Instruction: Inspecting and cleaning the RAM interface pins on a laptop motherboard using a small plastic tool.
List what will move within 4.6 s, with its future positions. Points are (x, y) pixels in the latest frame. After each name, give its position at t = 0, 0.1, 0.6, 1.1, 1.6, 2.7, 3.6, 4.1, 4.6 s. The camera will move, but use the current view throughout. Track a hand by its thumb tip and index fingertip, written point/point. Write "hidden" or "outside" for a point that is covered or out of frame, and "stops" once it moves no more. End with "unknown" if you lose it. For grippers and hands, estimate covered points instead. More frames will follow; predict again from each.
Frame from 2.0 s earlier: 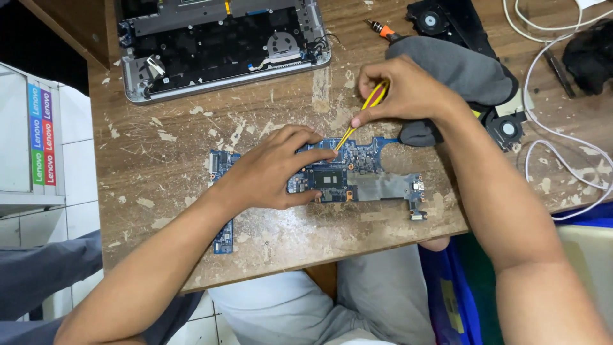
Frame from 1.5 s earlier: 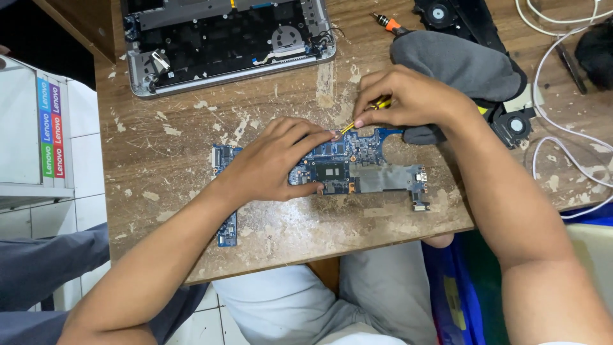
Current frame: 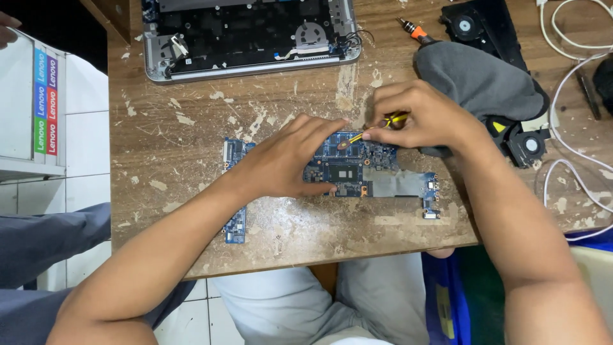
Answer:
yellow plastic tweezer-like tool: (385, 124) (383, 127) (377, 129) (367, 128) (363, 137) (359, 138) (365, 134) (362, 130) (356, 134)
left hand: (328, 191)/(344, 122) (328, 191)/(343, 122) (328, 192)/(342, 118) (326, 191)/(337, 113) (327, 193)/(333, 109) stops
right hand: (362, 135)/(373, 132) (362, 141)/(374, 135) (352, 139)/(366, 138) (340, 137)/(356, 136) (343, 146)/(356, 143) (348, 145)/(357, 143) (348, 143)/(364, 142) (346, 135)/(361, 134) (344, 139)/(353, 141)

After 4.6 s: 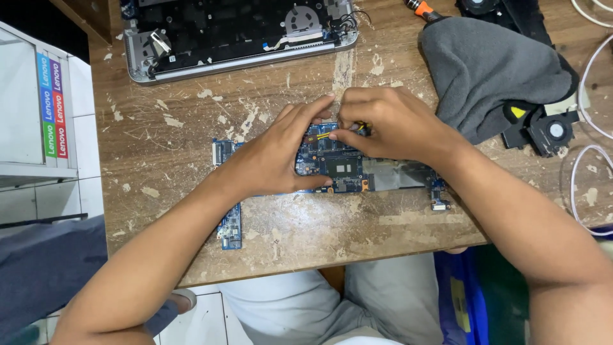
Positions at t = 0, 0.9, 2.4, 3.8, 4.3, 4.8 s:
yellow plastic tweezer-like tool: (355, 128) (350, 165) (340, 123) (341, 101) (338, 109) (345, 102)
blue laptop motherboard: (327, 161) (324, 160) (323, 160) (322, 176) stops
left hand: (325, 187)/(331, 101) (325, 185)/(333, 101) (325, 185)/(331, 99) (324, 204)/(321, 92) (317, 204)/(323, 95) (314, 204)/(321, 100)
right hand: (343, 134)/(353, 135) (339, 165)/(350, 171) (334, 133)/(344, 131) (334, 123)/(329, 123) (330, 134)/(324, 133) (338, 125)/(333, 127)

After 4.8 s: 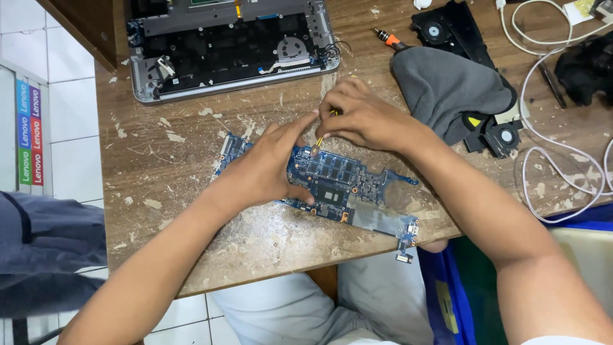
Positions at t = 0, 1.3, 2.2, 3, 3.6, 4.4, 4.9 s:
blue laptop motherboard: (316, 182) (315, 179) (318, 173) stops
left hand: (310, 206)/(313, 114) (313, 200)/(314, 115) (313, 190)/(314, 121) (313, 187)/(313, 126) (313, 187)/(313, 133) (312, 186)/(308, 140) (314, 185)/(310, 140)
right hand: (327, 137)/(323, 139) (331, 132)/(325, 130) (328, 131)/(325, 133) (334, 129)/(331, 131) (333, 126)/(329, 127) (329, 135)/(324, 135) (333, 129)/(328, 126)

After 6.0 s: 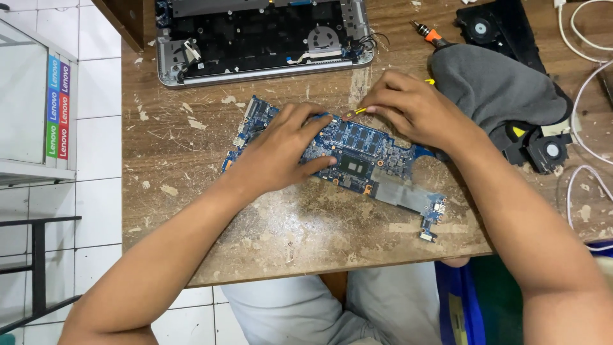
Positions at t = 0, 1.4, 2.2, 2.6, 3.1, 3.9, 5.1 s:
yellow plastic tweezer-like tool: (386, 101) (364, 116) (362, 125) (362, 126) (371, 111) (388, 105) (387, 108)
blue laptop motherboard: (339, 154) (333, 170) (333, 174) (332, 174) (332, 173) (327, 161) (320, 153)
left hand: (329, 162)/(329, 120) (326, 171)/(324, 136) (329, 165)/(324, 137) (330, 165)/(325, 138) (329, 163)/(324, 136) (324, 148)/(313, 122) (309, 141)/(300, 120)
right hand: (366, 107)/(361, 109) (351, 135)/(346, 137) (351, 144)/(342, 145) (352, 145)/(340, 145) (354, 130)/(350, 131) (364, 112)/(360, 113) (364, 118)/(363, 117)

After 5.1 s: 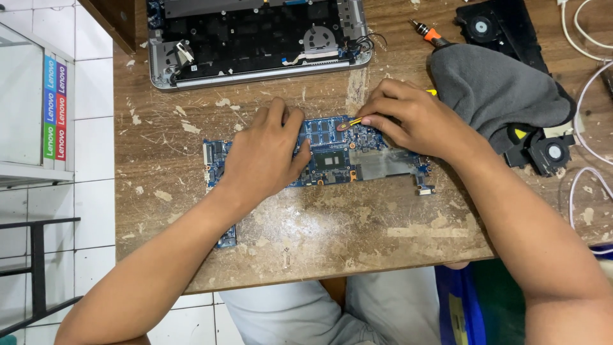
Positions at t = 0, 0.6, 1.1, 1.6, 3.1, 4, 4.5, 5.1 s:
yellow plastic tweezer-like tool: (384, 110) (386, 111) (385, 121) (374, 123) (366, 125) (367, 119) (367, 120) (355, 123)
left hand: (305, 144)/(295, 123) (303, 144)/(302, 122) (316, 156)/(314, 133) (316, 155)/(317, 135) (318, 147)/(315, 140) (309, 147)/(307, 136) (306, 171)/(307, 132) (306, 173)/(305, 134)
right hand: (360, 120)/(359, 120) (361, 120)/(360, 119) (365, 133)/(366, 133) (352, 137)/(357, 140) (349, 136)/(348, 135) (360, 124)/(360, 117) (365, 121)/(367, 116) (353, 122)/(352, 119)

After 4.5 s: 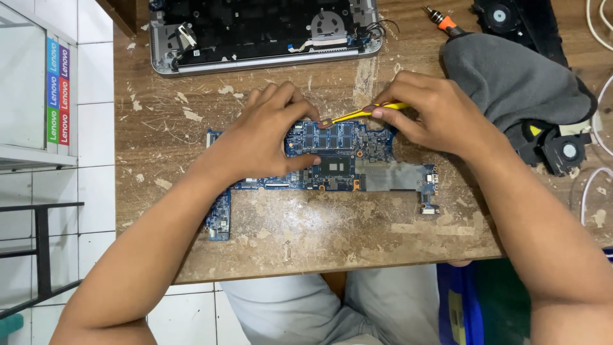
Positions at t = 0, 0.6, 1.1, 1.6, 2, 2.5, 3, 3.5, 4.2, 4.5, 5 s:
yellow plastic tweezer-like tool: (375, 111) (363, 114) (362, 123) (359, 122) (362, 113) (363, 114) (355, 123) (357, 132) (361, 141) (362, 140) (372, 134)
left hand: (311, 163)/(313, 122) (311, 165)/(311, 124) (317, 168)/(315, 123) (316, 167)/(317, 123) (316, 168)/(317, 123) (315, 168)/(319, 118) (317, 169)/(320, 116) (316, 168)/(313, 129) (315, 170)/(313, 126) (315, 179)/(312, 126) (314, 179)/(313, 127)
right hand: (374, 113)/(376, 108) (362, 113)/(360, 110) (365, 130)/(365, 124) (361, 130)/(363, 124) (367, 121)/(372, 114) (367, 119)/(369, 112) (360, 131)/(366, 128) (361, 140)/(366, 137) (367, 148)/(373, 145) (369, 145)/(368, 143) (379, 140)/(380, 136)

